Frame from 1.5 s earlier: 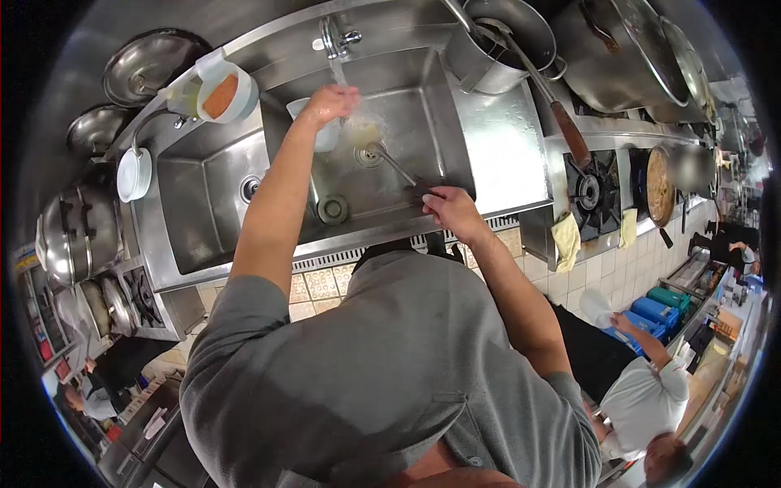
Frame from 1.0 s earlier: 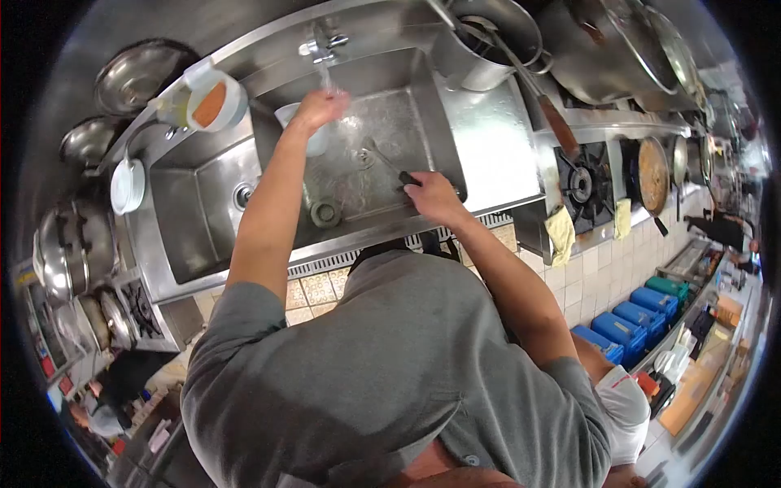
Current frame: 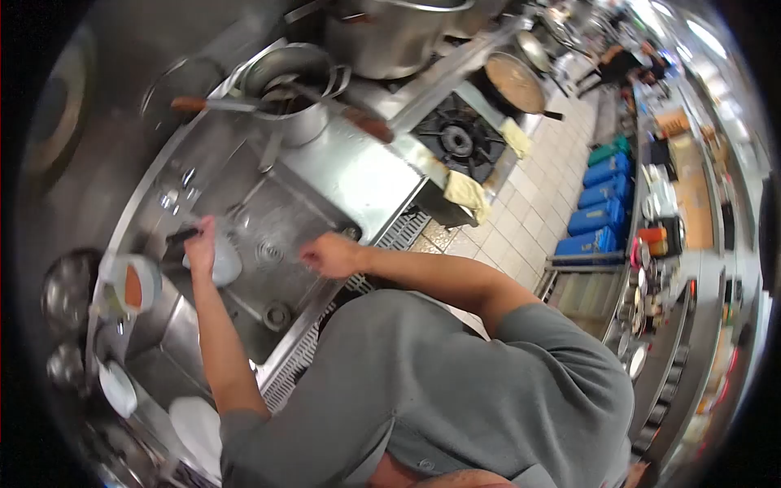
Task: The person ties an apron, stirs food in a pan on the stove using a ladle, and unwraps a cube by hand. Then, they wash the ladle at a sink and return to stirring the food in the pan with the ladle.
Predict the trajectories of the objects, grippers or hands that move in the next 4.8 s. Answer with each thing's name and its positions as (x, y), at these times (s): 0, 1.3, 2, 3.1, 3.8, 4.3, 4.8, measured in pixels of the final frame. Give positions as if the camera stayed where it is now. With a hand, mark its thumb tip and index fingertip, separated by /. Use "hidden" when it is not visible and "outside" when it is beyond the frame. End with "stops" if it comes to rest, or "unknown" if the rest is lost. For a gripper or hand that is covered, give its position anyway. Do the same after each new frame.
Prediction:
steel ladle with black handle: (185, 234) (220, 230) (204, 223) (257, 216) (265, 233) (225, 236) (294, 213)
left hand: (209, 223)/(209, 217) (220, 225)/(217, 222) (215, 222)/(213, 219) (253, 235)/(254, 225) (264, 235)/(261, 229) (220, 231)/(219, 226) (205, 201)/(193, 179)
right hand: (312, 263)/(305, 258) (353, 232)/(349, 229) (266, 226)/(262, 217) (246, 216)/(243, 212) (261, 245)/(256, 245) (195, 234)/(202, 220) (319, 192)/(322, 199)

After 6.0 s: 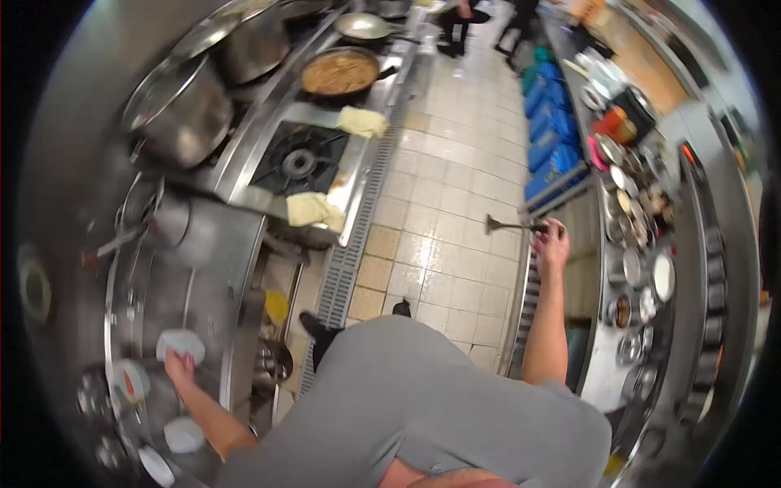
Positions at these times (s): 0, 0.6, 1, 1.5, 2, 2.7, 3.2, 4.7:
steel ladle with black handle: (519, 227) (526, 142) (527, 139) (479, 43) outside (367, 36) (373, 27) (401, 13)
left hand: (168, 345)/(173, 347) (214, 366)/(216, 365) (219, 318)/(218, 317) (266, 289)/(263, 286) (360, 276)/(353, 291) (376, 145)/(357, 146) outside outside
right hand: (552, 221)/(549, 221) (572, 144)/(569, 146) (529, 133)/(529, 134) (476, 39)/(478, 40) outside (380, 26)/(378, 28) (394, 11)/(391, 14) outside

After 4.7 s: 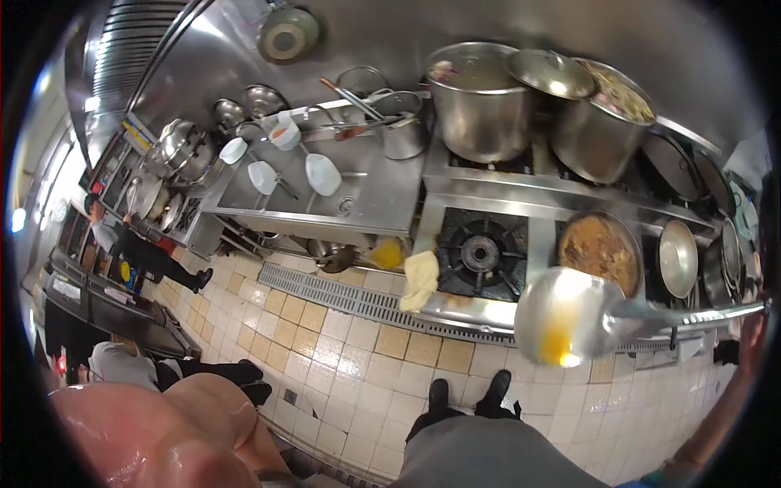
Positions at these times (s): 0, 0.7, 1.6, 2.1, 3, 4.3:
steel ladle with black handle: (653, 317) (499, 466) (680, 274) (633, 307) (677, 292) (664, 275)
left hand: (134, 441)/(112, 466) (95, 360)/(80, 363) (136, 375)/(116, 387) (500, 318)/(513, 298) (540, 328)/(535, 300) (539, 312)/(535, 299)

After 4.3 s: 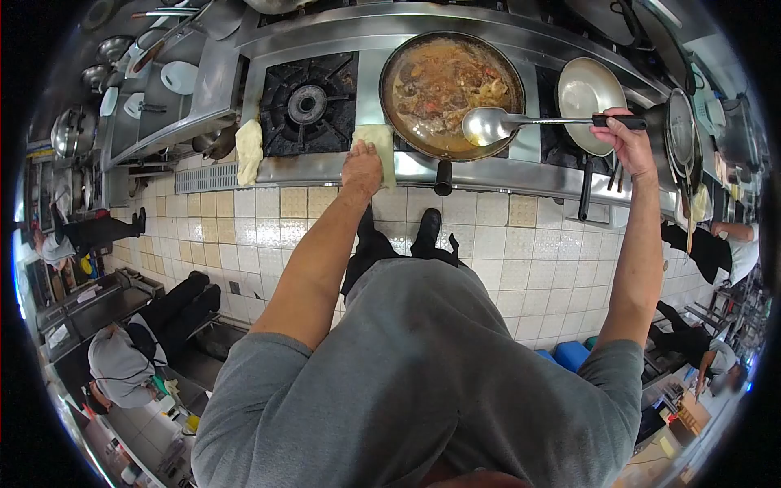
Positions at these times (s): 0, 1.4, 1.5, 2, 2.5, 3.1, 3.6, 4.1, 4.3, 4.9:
steel ladle with black handle: (552, 121) (530, 132) (530, 132) (515, 135) (503, 134) (493, 130) (493, 139) (535, 171) (538, 170) (404, 121)
left hand: (371, 160)/(368, 144) (373, 169)/(367, 142) (374, 170)/(367, 142) (372, 172)/(367, 142) (372, 173)/(367, 143) (374, 175)/(367, 143) (372, 165)/(368, 143) (373, 172)/(368, 143) (368, 186)/(363, 146) (244, 313)/(244, 319)
right hand: (610, 118)/(604, 111) (589, 132)/(583, 125) (588, 133)/(581, 126) (574, 138)/(569, 132) (561, 140)/(556, 133) (549, 140)/(544, 134) (553, 157)/(548, 151) (591, 206)/(587, 198) (593, 212)/(591, 205) (474, 158)/(478, 150)

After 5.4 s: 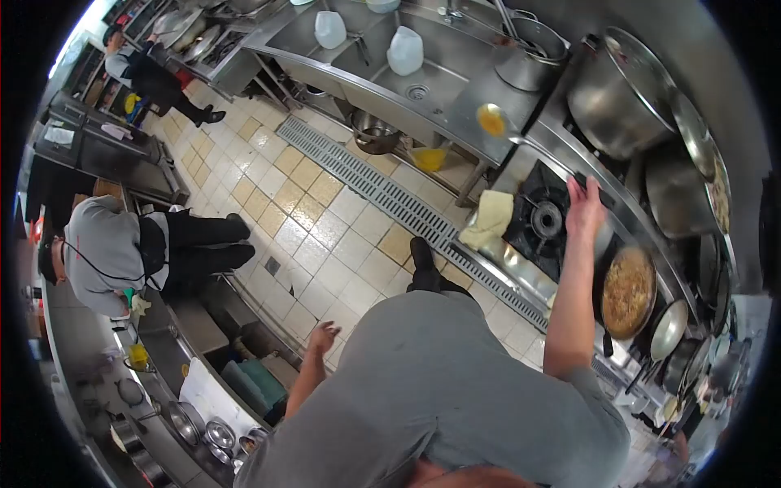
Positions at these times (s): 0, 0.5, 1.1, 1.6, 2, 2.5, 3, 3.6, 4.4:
steel ladle with black handle: (539, 150) (460, 45) (517, 115) (650, 348) (657, 358) (656, 357) (657, 355) (649, 346) (645, 338)
left hand: (332, 323)/(336, 320) (309, 315)/(305, 315) (318, 300)/(316, 299) (359, 281)/(356, 276) (661, 429)/(709, 320) unknown
right hand: (591, 178)/(589, 177) (467, 67)/(470, 59) (545, 138)/(544, 137) (657, 370)/(657, 364) (655, 374)/(659, 370) (647, 384)/(652, 379) (642, 393)/(649, 381) (636, 385)/(641, 377) (634, 371)/(643, 359)

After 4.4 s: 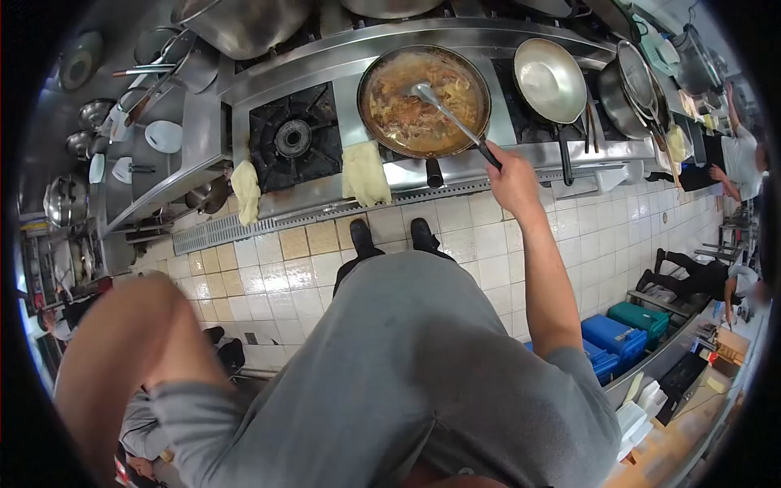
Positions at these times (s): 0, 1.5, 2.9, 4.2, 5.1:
steel ladle with black handle: (456, 122) (473, 136) (481, 146) (443, 106) (515, 147)
left hand: (140, 300)/(97, 221) (362, 191)/(360, 190) stops
right hand: (491, 166)/(490, 143) (496, 172)/(486, 173) (503, 182)/(491, 184) (461, 142)/(462, 127) (557, 192)/(553, 169)

